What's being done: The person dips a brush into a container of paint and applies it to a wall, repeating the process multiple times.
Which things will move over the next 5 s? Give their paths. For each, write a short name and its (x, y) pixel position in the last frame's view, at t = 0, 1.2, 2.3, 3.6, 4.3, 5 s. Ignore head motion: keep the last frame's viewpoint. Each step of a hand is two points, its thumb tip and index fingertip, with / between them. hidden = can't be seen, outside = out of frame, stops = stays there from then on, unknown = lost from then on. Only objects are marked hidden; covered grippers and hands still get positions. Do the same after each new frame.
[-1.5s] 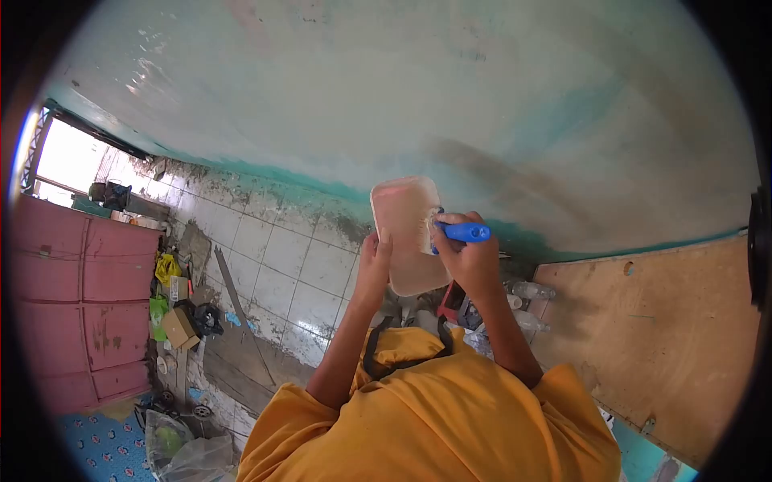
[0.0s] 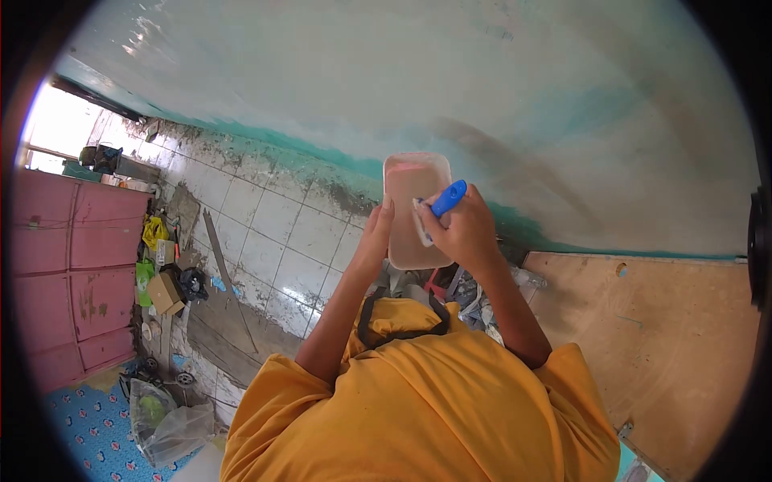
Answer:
pink plastic paint container: (415, 210) (419, 215) (418, 210) (442, 214) (453, 214) (456, 212)
blue-handled paintbrush: (442, 205) (494, 188) (518, 206) (593, 133) (617, 117) (608, 117)
left hand: (382, 200)/(399, 203) (392, 205)/(393, 211) (387, 196)/(398, 201) (413, 199)/(422, 203) (428, 197)/(432, 204) (431, 196)/(429, 202)
right hand: (424, 210)/(431, 207) (486, 177)/(494, 187) (530, 205)/(525, 205) (591, 131)/(601, 111) (616, 112)/(627, 93) (607, 111)/(619, 88)

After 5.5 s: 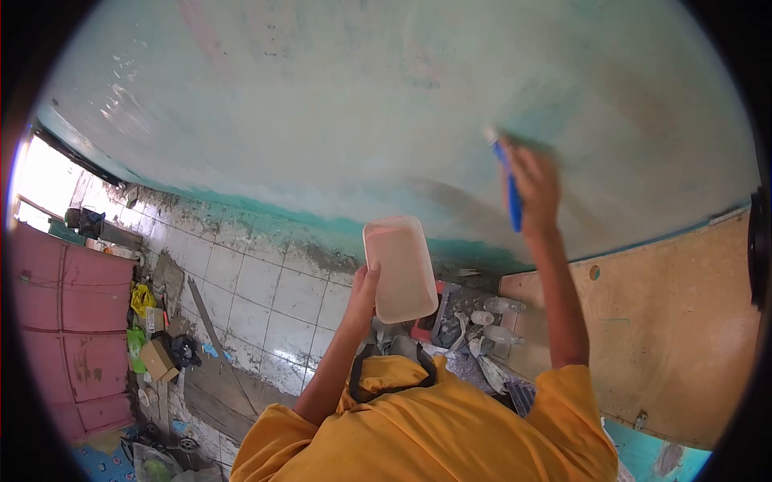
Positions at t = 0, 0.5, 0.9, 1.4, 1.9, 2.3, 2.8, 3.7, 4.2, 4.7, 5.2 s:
pink plastic paint container: (401, 269) (390, 276) (390, 277) (402, 276) (412, 275) (424, 272) (421, 271) (410, 270) (403, 273) (388, 277) (379, 288)
blue-handled paintbrush: (507, 172) (455, 212) (539, 140) (521, 157) (489, 202) (610, 125) (541, 160) (592, 110) (543, 153) (465, 206) (512, 173)
left hand: (371, 263)/(376, 262) (362, 268)/(365, 270) (364, 270)/(364, 271) (375, 270)/(377, 267) (384, 268)/(382, 267) (399, 265)/(395, 264) (396, 263)/(392, 262) (382, 262)/(383, 262) (376, 265)/(378, 264) (360, 270)/(372, 270) (351, 280)/(361, 277)
right hand: (506, 168)/(506, 144) (458, 211)/(456, 193) (534, 132)/(537, 107) (519, 152)/(516, 129) (493, 199)/(491, 176) (605, 111)/(611, 86) (541, 153)/(539, 129) (590, 93)/(597, 65) (540, 149)/(541, 123) (467, 202)/(468, 185) (507, 168)/(515, 147)

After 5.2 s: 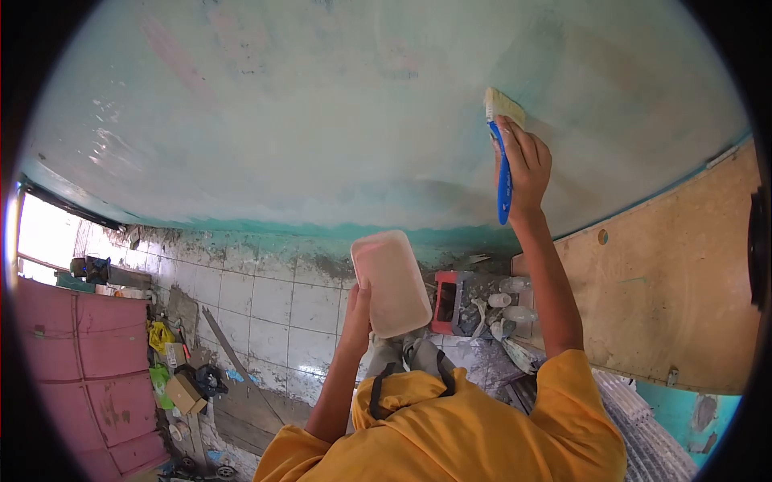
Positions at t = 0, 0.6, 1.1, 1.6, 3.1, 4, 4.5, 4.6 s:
pink plastic paint container: (391, 284) (378, 291) stops
blue-handled paintbrush: (502, 147) (457, 199) (437, 215) (440, 202) (423, 218) (418, 219) stops
left hand: (362, 281)/(371, 277) (350, 287)/(358, 284) stops
right hand: (496, 142)/(500, 120) (458, 195)/(456, 179) (438, 214)/(434, 200) (440, 197)/(438, 185) (422, 216)/(419, 203) (419, 217)/(413, 205) stops

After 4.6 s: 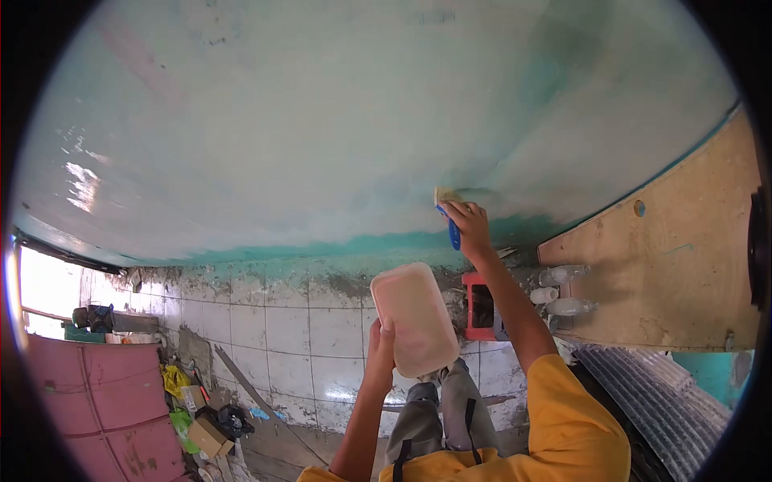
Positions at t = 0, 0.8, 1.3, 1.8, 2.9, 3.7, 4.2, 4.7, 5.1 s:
pink plastic paint container: (415, 319) (450, 282) (492, 267) (475, 243) (470, 213) (472, 226) (471, 229) (461, 238) (442, 240)
blue-handled paintbrush: (449, 217) (548, 287) (559, 264) (575, 234) (566, 8) (572, 12) hidden hidden (524, 73)
left hand: (384, 320)/(388, 313) (417, 282)/(407, 275) (472, 263)/(441, 260) (445, 227)/(425, 236) (427, 199)/(429, 209) (427, 215)/(443, 222) (431, 219)/(433, 225) (417, 227)/(429, 229) (396, 231)/(409, 233)
right hand: (448, 217)/(442, 204) (525, 288)/(528, 266) (542, 264)/(548, 256) (568, 215)/(557, 216) (563, 9)/outside (586, 23)/outside unknown

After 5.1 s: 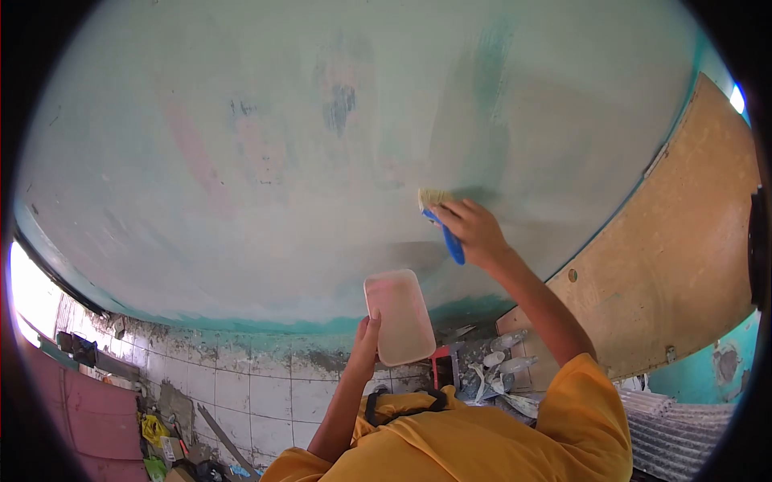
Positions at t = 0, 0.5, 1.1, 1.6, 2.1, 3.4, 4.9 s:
pink plastic paint container: (399, 317) (388, 314) (388, 316) (384, 315) (385, 315) (376, 314) (367, 302)
blue-handled paintbrush: (442, 223) (437, 213) (438, 167) (464, 73) (437, 124) (410, 127) (397, 129)
left hand: (372, 311)/(379, 313) (360, 309)/(369, 311) (360, 308)/(371, 311) (356, 308)/(370, 310) (356, 307)/(371, 309) (347, 307)/(363, 309) (338, 296)/(350, 299)
right hand: (444, 225)/(433, 205) (439, 212)/(430, 195) (444, 167)/(431, 146) (455, 67)/(446, 42) (439, 127)/(421, 106) (416, 129)/(399, 107) (401, 126)/(387, 100)

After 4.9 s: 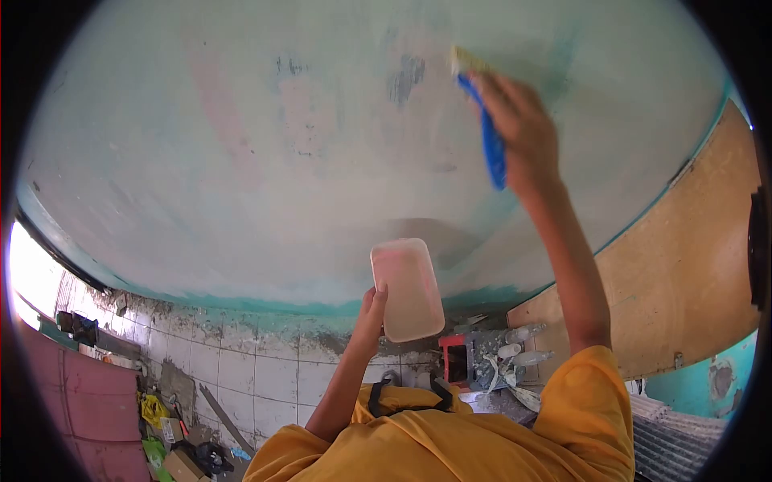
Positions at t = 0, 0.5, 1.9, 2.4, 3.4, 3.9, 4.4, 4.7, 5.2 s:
pink plastic paint container: (407, 289) (412, 273) (397, 302) (410, 292) (439, 283) (454, 275) (470, 276) (467, 282) (474, 292)
blue-handled paintbrush: (480, 111) (480, 237) (398, 267) (416, 254) (455, 262) (480, 257) (496, 267) (516, 287) (528, 302)
left hand: (379, 282)/(385, 285) (389, 270)/(382, 275) (383, 299)/(371, 304) (396, 294)/(383, 299) (427, 284)/(414, 290) (438, 275)/(434, 277) (452, 266)/(452, 271) (449, 266)/(447, 274) (460, 273)/(454, 279)
right hand: (483, 108)/(474, 78) (468, 235)/(470, 214) (391, 270)/(391, 261) (406, 258)/(406, 251) (450, 269)/(451, 267) (471, 258)/(470, 258) (485, 266)/(489, 264) (506, 277)/(510, 272) (517, 294)/(524, 289)

